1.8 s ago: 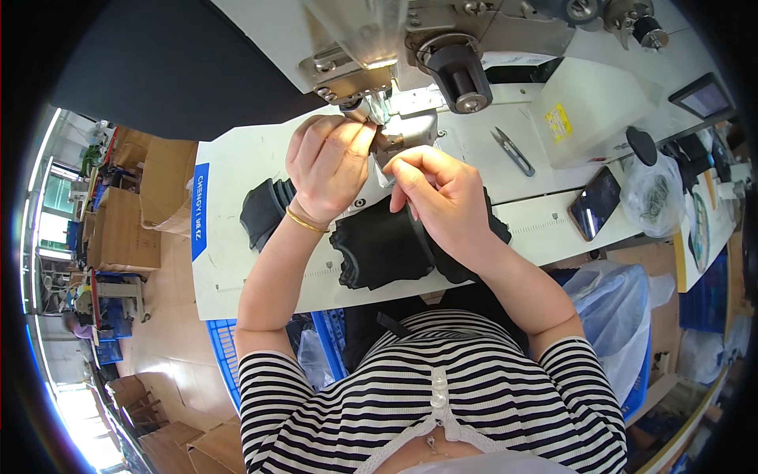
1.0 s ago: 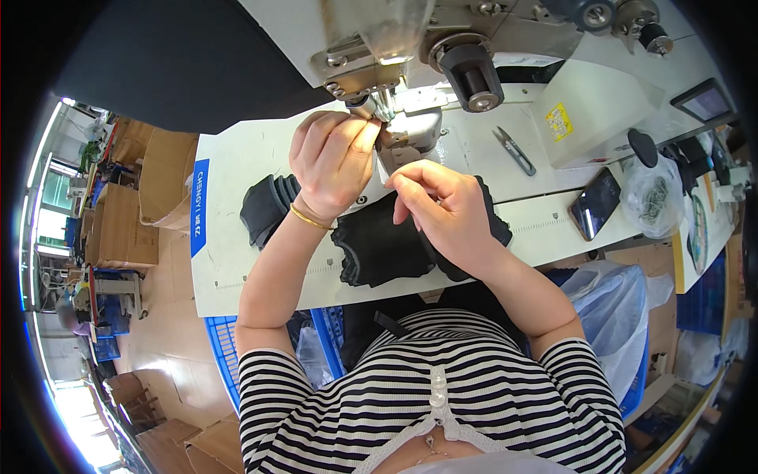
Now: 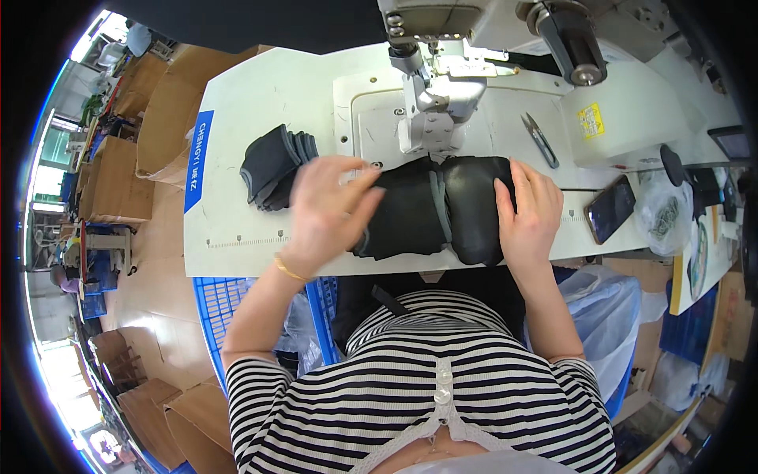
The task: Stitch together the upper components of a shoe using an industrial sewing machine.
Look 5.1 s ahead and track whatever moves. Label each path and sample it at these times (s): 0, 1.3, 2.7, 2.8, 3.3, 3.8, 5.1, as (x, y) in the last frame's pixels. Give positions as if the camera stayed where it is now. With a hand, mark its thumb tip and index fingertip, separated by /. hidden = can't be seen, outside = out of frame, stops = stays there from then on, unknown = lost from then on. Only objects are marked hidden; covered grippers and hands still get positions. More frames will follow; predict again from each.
black grey-edged fabric shoe piece: (405, 210) (421, 211) (406, 181) (405, 176) (399, 147) (395, 143) (389, 129)
left hand: (370, 197)/(373, 169) (423, 188)/(418, 179) (388, 136)/(386, 123) (390, 131)/(387, 120) (400, 88)/(401, 80) (397, 86)/(393, 78) (394, 78)/(401, 62)
right hand: (498, 186)/(514, 161) (457, 191)/(457, 174) (456, 187)/(451, 175) (455, 184)/(450, 173) (454, 148)/(440, 153) (449, 147)/(433, 151) (443, 148)/(428, 147)

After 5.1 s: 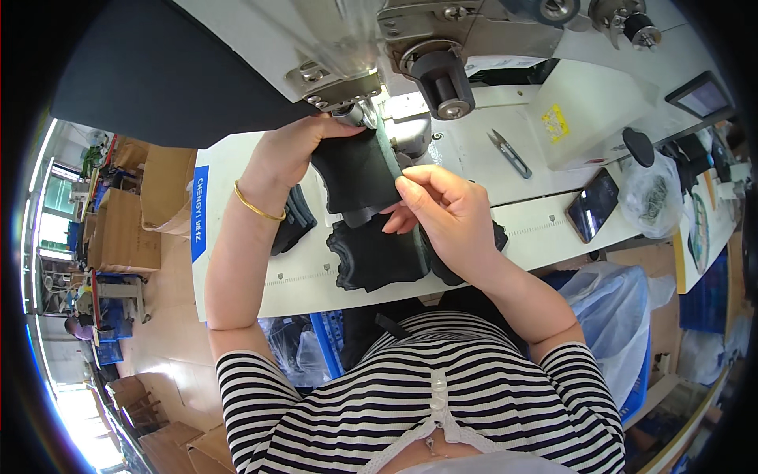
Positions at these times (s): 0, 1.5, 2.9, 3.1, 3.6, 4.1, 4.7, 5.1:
black grey-edged fabric shoe piece: (358, 172) (365, 141) (362, 137) (362, 132) (352, 120) (350, 123) (311, 130) (259, 208)
black leather shoe piece: (449, 270) (449, 270) (449, 270) (449, 270) (449, 270) (449, 270) (449, 270) (427, 237)
left hand: (354, 125)/(360, 108) (371, 176)/(382, 156) (359, 166)/(376, 154) (356, 159)/(372, 147) (355, 150)/(361, 128) (359, 142)/(362, 129) (293, 151)/(296, 125) (344, 248)/(334, 216)
right hand: (402, 184)/(391, 185) (397, 163)/(393, 170) (395, 154)/(390, 174) (395, 157)/(383, 169) (403, 169)/(390, 179) (394, 177)/(383, 188) (448, 215)/(470, 176) (465, 208)/(480, 176)

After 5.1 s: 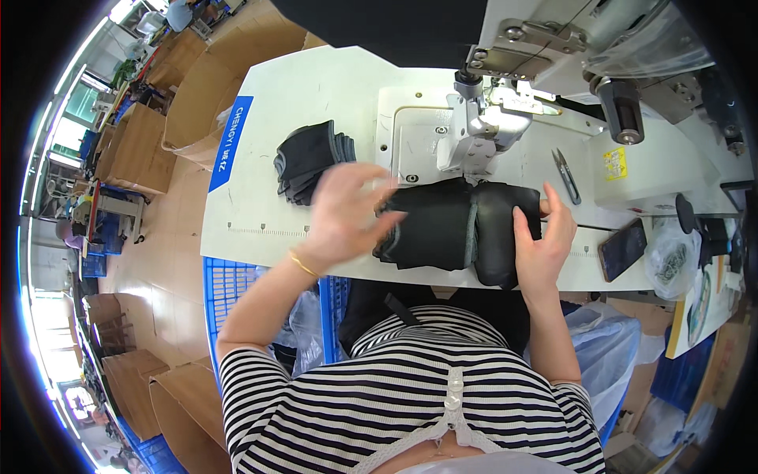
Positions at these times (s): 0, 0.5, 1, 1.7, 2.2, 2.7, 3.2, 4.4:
black grey-edged fabric shoe piece: (429, 225) (437, 229) (442, 225) (445, 230) (466, 232) (468, 224) (471, 221) (454, 186)
black leather shoe piece: (502, 231) (505, 234) (534, 205) (556, 199) (518, 241) (515, 235) hidden hidden
left hand: (390, 217)/(393, 182) (447, 212)/(447, 197) (442, 209)/(451, 191) (457, 204)/(455, 194) (465, 205)/(466, 195) (468, 201)/(462, 189) (477, 193)/(476, 181) (449, 137)/(448, 127)
right hand: (517, 214)/(542, 188) (537, 204)/(542, 200) (559, 200)/(562, 190) (584, 201)/(589, 191) (500, 207)/(497, 189) (494, 210)/(489, 198) (499, 204)/(495, 195) (489, 196)/(482, 194)

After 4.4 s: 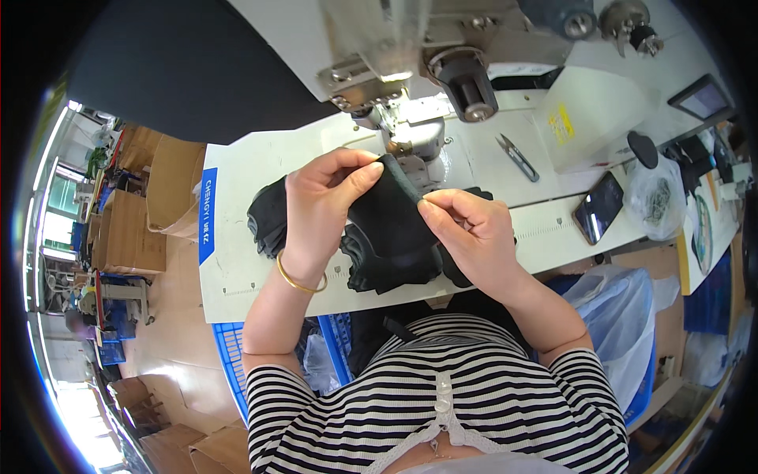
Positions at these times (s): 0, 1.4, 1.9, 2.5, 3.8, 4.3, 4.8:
black grey-edged fabric shoe piece: (388, 211) (384, 182) (383, 178) (370, 165) (388, 149) stops
left hand: (374, 168)/(372, 158) (377, 131)/(374, 125) (377, 142)/(379, 130) (358, 120)/(365, 104) (388, 174)/(377, 138) (381, 179)/(395, 163) (385, 188)/(401, 170)
right hand: (425, 209)/(421, 209) (424, 189)/(412, 194) (419, 199)/(409, 203) (408, 171)/(397, 172) (404, 172)/(400, 163) (411, 167)/(405, 176) (411, 162)/(404, 179)

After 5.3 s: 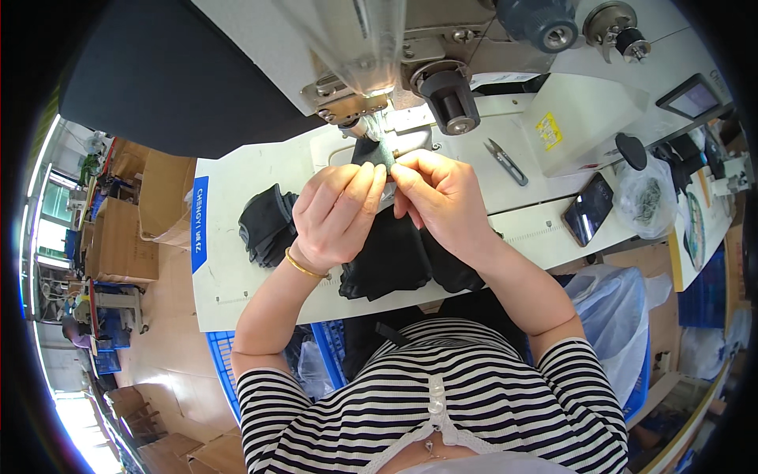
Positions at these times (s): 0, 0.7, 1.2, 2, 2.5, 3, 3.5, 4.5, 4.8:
black grey-edged fabric shoe piece: (372, 152) (355, 133) (358, 131) (355, 134) (316, 146) (252, 218) stops
black grey-edged fabric shoe piece: (387, 258) (387, 258) (387, 258) (387, 258) (387, 258) (387, 258) (368, 255) (361, 267) (381, 263)
black leather shoe piece: (454, 270) (454, 270) (454, 270) (454, 270) (454, 270) (415, 252) (420, 246) (420, 255) (429, 254)
left hand: (367, 199)/(377, 172) (357, 164)/(365, 145) (360, 156)/(365, 140) (362, 151)/(367, 143) (297, 167)/(304, 133) (376, 260)/(367, 226) (392, 235)/(387, 216) (390, 241)/(380, 233) (390, 233)/(390, 222)
right hand: (395, 170)/(388, 186) (401, 181)/(389, 190) (396, 189)/(385, 199) (414, 217)/(408, 223) (457, 227)/(478, 193) (464, 220)/(479, 200) (472, 220)/(478, 197) (416, 241)/(414, 226) (419, 236)/(415, 226)

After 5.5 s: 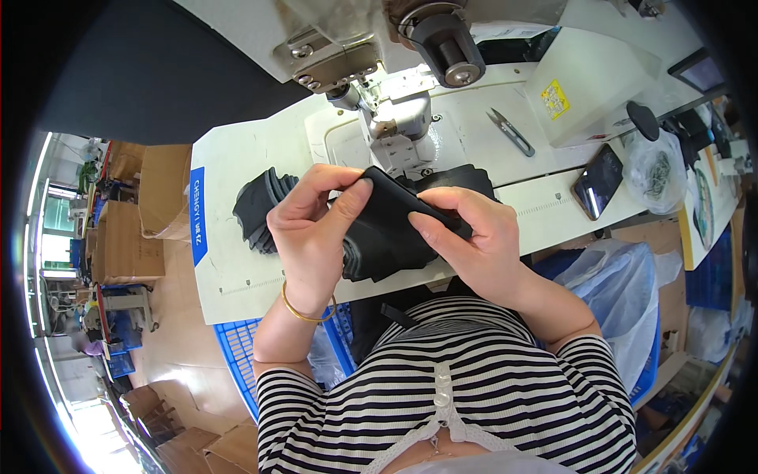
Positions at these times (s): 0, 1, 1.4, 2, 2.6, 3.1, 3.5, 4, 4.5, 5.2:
black grey-edged fabric shoe piece: (388, 219) (370, 165) (367, 164) (366, 164) (361, 151) (358, 137) (370, 132) (374, 121) stops
left hand: (365, 189)/(361, 179) (357, 116)/(360, 110) (355, 114)/(356, 108) (360, 119)/(360, 105) (352, 109)/(359, 96) (331, 88)/(331, 64) (373, 150)/(352, 123) (372, 156)/(376, 134) (369, 162)/(383, 144) (360, 156)/(375, 142)
right hand: (422, 218)/(419, 199) (414, 159)/(402, 163) (411, 160)/(400, 165) (413, 173)/(401, 176) (405, 159)/(392, 168) (392, 139)/(381, 141) (393, 143)/(382, 142) (401, 148)/(398, 151) (403, 146)/(395, 157) (397, 145)/(392, 157)

